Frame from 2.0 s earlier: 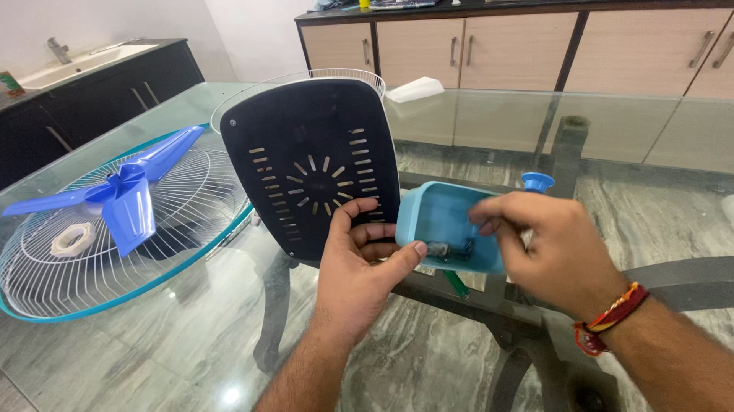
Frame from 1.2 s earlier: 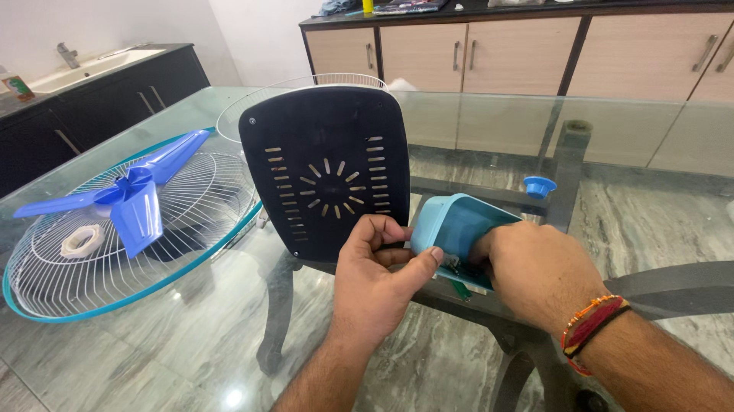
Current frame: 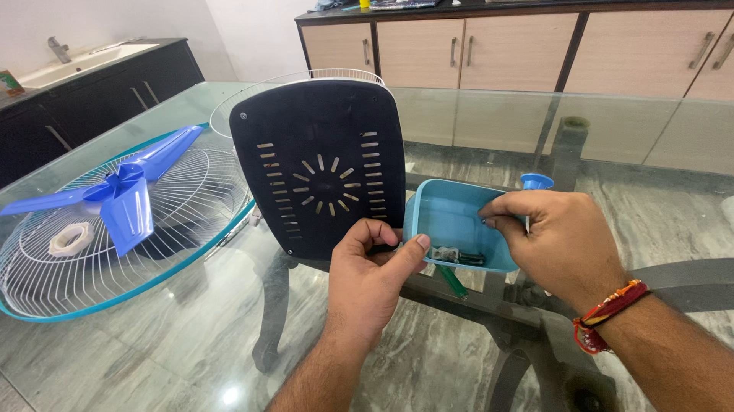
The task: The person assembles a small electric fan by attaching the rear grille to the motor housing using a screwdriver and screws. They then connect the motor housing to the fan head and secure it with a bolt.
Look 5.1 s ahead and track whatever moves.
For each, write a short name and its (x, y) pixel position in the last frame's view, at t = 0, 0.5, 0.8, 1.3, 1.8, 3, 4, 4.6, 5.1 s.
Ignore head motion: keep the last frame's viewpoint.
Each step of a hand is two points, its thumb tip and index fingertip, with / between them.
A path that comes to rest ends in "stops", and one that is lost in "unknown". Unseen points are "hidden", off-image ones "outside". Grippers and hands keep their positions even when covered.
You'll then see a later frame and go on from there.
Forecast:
light blue plastic container: (462, 225) (463, 219) (485, 213) (493, 208) stops
fan base with black vented plate: (321, 172) (321, 172) (321, 172) (316, 172) (318, 173) (384, 158) (403, 137) (404, 136) (416, 138)
small metal screw: (483, 221) (488, 211) (499, 201) (518, 186) hidden hidden (434, 241) (433, 245) (429, 248)
left hand: (420, 241)/(400, 244) (418, 233)/(403, 240) (410, 233)/(402, 246) (294, 209)/(265, 218) (330, 243)/(253, 216) (347, 232)/(327, 216) (383, 225)/(367, 212) (391, 227)/(370, 213) (402, 233)/(381, 223)
right hand: (489, 221)/(482, 219) (496, 215)/(492, 205) (521, 207)/(515, 191) (524, 194)/(518, 186) (434, 256)/(426, 245) (451, 252)/(438, 254) (445, 254)/(431, 239) (441, 253)/(436, 239) (439, 259)/(436, 247)

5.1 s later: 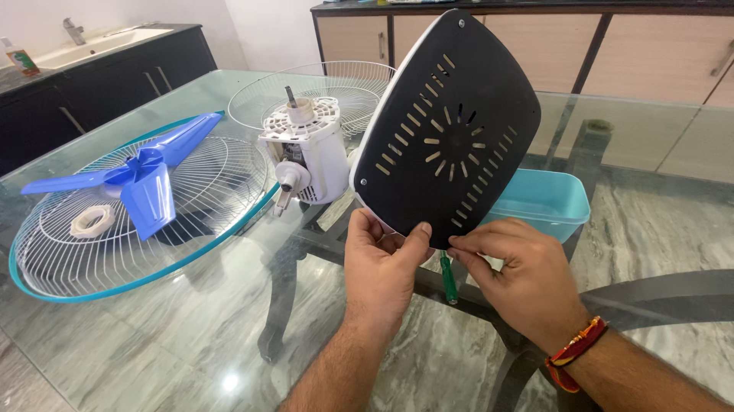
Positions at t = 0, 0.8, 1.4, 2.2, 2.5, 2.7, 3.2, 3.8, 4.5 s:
fan base with black vented plate: (448, 130) (432, 120) (407, 115) (419, 127) (414, 123) (416, 123) (417, 124) (427, 131) (427, 131)
green-handled screwdriver: (447, 274) (447, 274) (466, 255) (481, 248) (468, 252) (462, 256) (453, 256) (455, 265) (452, 271)
small metal screw: (448, 244) (449, 236) (423, 224) (412, 234) stops
left hand: (423, 227)/(401, 216) (415, 220)/(390, 198) (386, 210)/(364, 190) (392, 215)/(379, 198) (389, 215)/(375, 199) (391, 213)/(376, 198) (390, 213)/(377, 199) (402, 221)/(378, 197) (402, 222)/(378, 198)
right hand: (458, 255)/(456, 243) (455, 256)/(459, 221) (465, 269)/(470, 255) (466, 250)/(472, 241) (454, 260)/(456, 248) (452, 266)/(452, 253) (449, 269)/(446, 258) (449, 272)/(449, 256) (440, 275)/(445, 262)

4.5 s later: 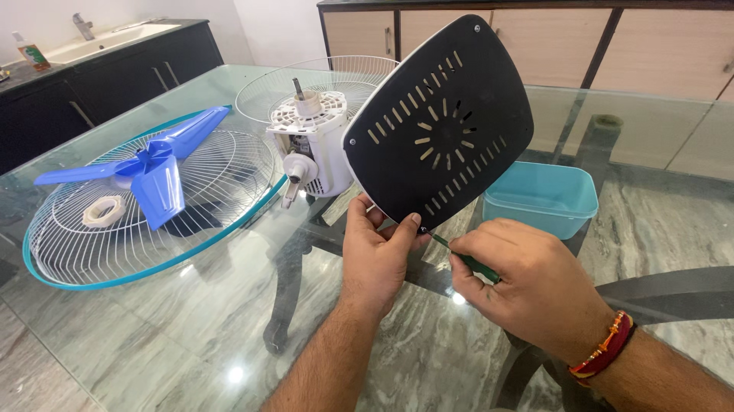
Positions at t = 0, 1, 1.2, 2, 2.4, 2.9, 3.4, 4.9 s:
green-handled screwdriver: (468, 259) (481, 246) (474, 250) (472, 252) (471, 248) (461, 251) (448, 240) (473, 250)
right hand: (452, 268)/(456, 254) (461, 242)/(474, 248) (460, 260)/(461, 228) (450, 251)/(473, 257) (450, 248)/(456, 248) (452, 257)/(439, 237) (454, 251)/(457, 253) (460, 246)/(458, 239)

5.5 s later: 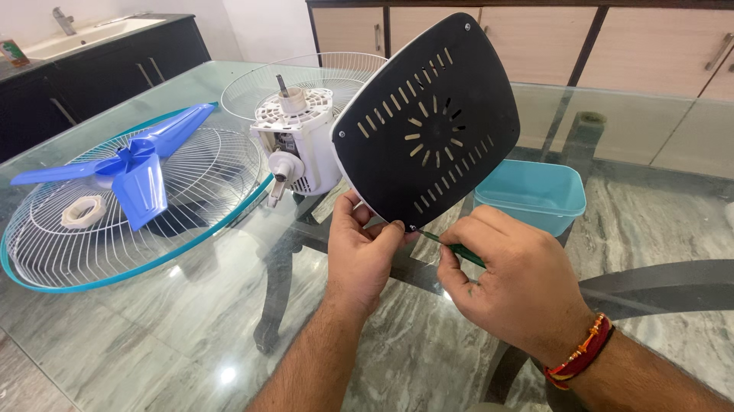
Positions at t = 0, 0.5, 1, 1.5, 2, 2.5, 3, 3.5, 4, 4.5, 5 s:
right hand: (442, 255)/(451, 250) (440, 244)/(450, 245) (451, 256)/(463, 238) (447, 248)/(453, 241) (452, 252)/(459, 230) (446, 248)/(454, 248) (456, 258)/(462, 245) (452, 239)/(455, 226) (451, 258)/(453, 251) (439, 257)/(437, 244) (445, 249)/(458, 251)

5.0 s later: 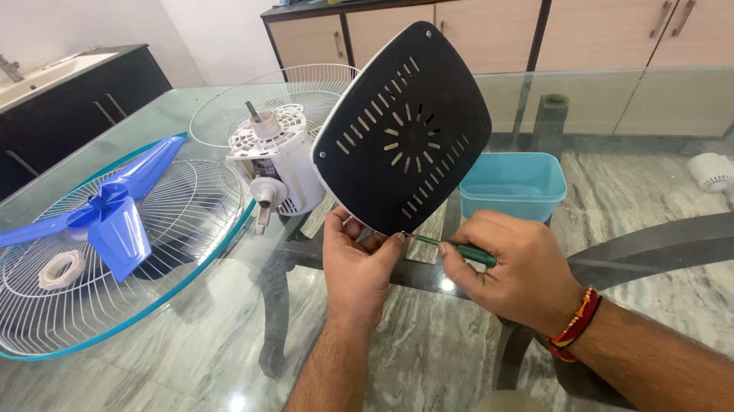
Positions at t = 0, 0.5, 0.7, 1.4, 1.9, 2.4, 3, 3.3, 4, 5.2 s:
fan base with black vented plate: (403, 129) (402, 130) (402, 130) (403, 130) (406, 132) (404, 134) (403, 133) (403, 133) (402, 134) (373, 160)
green-handled screwdriver: (459, 250) (456, 252) (459, 253) (465, 254) (470, 258) (472, 264) (471, 261) (478, 254) (461, 267) (488, 247)
left hand: (401, 235)/(365, 203) (387, 236)/(365, 202) (385, 233)/(365, 201) (385, 232)/(365, 203) (386, 234)/(367, 203) (390, 231)/(367, 204) (389, 230)/(365, 202) (390, 230)/(365, 202) (386, 227)/(365, 206) (345, 214)/(315, 213)
right hand: (443, 253)/(456, 253) (448, 264)/(454, 253) (446, 255)/(457, 250) (451, 255)/(457, 246) (449, 251)/(453, 248) (448, 256)/(455, 248) (442, 249)/(453, 253) (440, 239)/(455, 249) (434, 259)/(436, 251) (450, 248)/(442, 235)

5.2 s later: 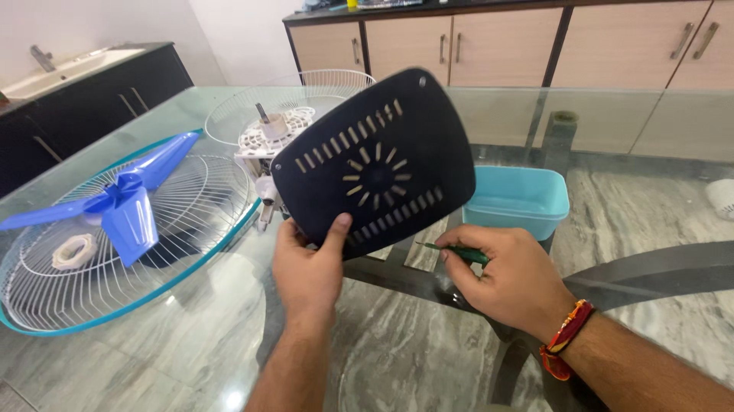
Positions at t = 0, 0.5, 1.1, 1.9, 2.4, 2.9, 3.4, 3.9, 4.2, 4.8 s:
light blue plastic container: (515, 201) (515, 201) (502, 189) (479, 237) stops
fan base with black vented plate: (374, 166) (361, 192) (368, 178) stops
green-handled screwdriver: (461, 252) (503, 247) (556, 242) (556, 242) hidden hidden hidden hidden hidden hidden
left hand: (345, 216)/(317, 213) (325, 226)/(269, 221) (428, 236)/(424, 213) (475, 278)/(440, 204) (476, 283)/(448, 207) (475, 285)/(452, 209) (474, 287)/(453, 211) (476, 286)/(456, 213) (475, 285)/(454, 210) (473, 280)/(455, 207)
right hand: (443, 255)/(436, 243) (481, 260)/(486, 248) (508, 226)/(513, 208) (527, 230)/(500, 234) (495, 268)/(467, 254) (497, 267)/(481, 259) (508, 258)/(487, 260) (512, 270)/(490, 268) (506, 265)/(485, 257) (509, 267)/(485, 257)

